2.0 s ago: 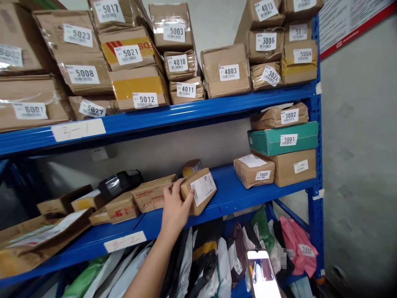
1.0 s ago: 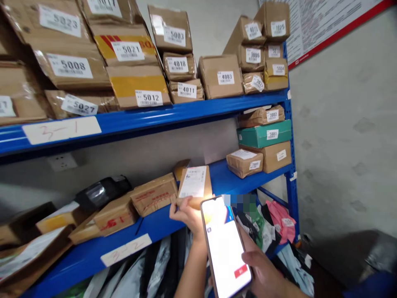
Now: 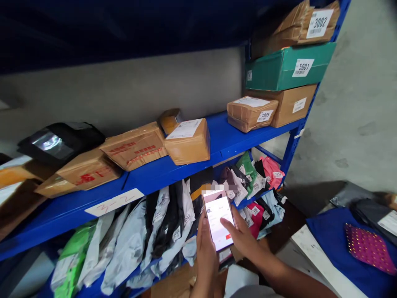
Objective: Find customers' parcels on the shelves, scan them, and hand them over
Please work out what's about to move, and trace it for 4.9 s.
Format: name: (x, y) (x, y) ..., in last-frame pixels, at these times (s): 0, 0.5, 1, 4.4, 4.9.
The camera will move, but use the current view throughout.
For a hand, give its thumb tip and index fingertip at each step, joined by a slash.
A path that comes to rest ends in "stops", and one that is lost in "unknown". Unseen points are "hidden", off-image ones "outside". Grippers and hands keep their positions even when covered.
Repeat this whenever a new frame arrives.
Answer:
smartphone: (219, 219) (219, 224) (220, 227) (197, 214) (207, 206)
right hand: (222, 217)/(219, 206) (222, 221)/(219, 208) (222, 232)/(218, 213) (228, 208)/(198, 167) (222, 264)/(217, 164)

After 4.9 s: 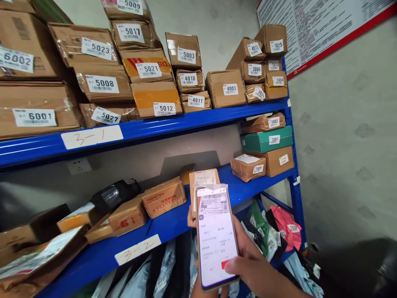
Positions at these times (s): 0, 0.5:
smartphone: (216, 236) (258, 238)
right hand: (225, 272)/(223, 207) (262, 263)/(266, 223)

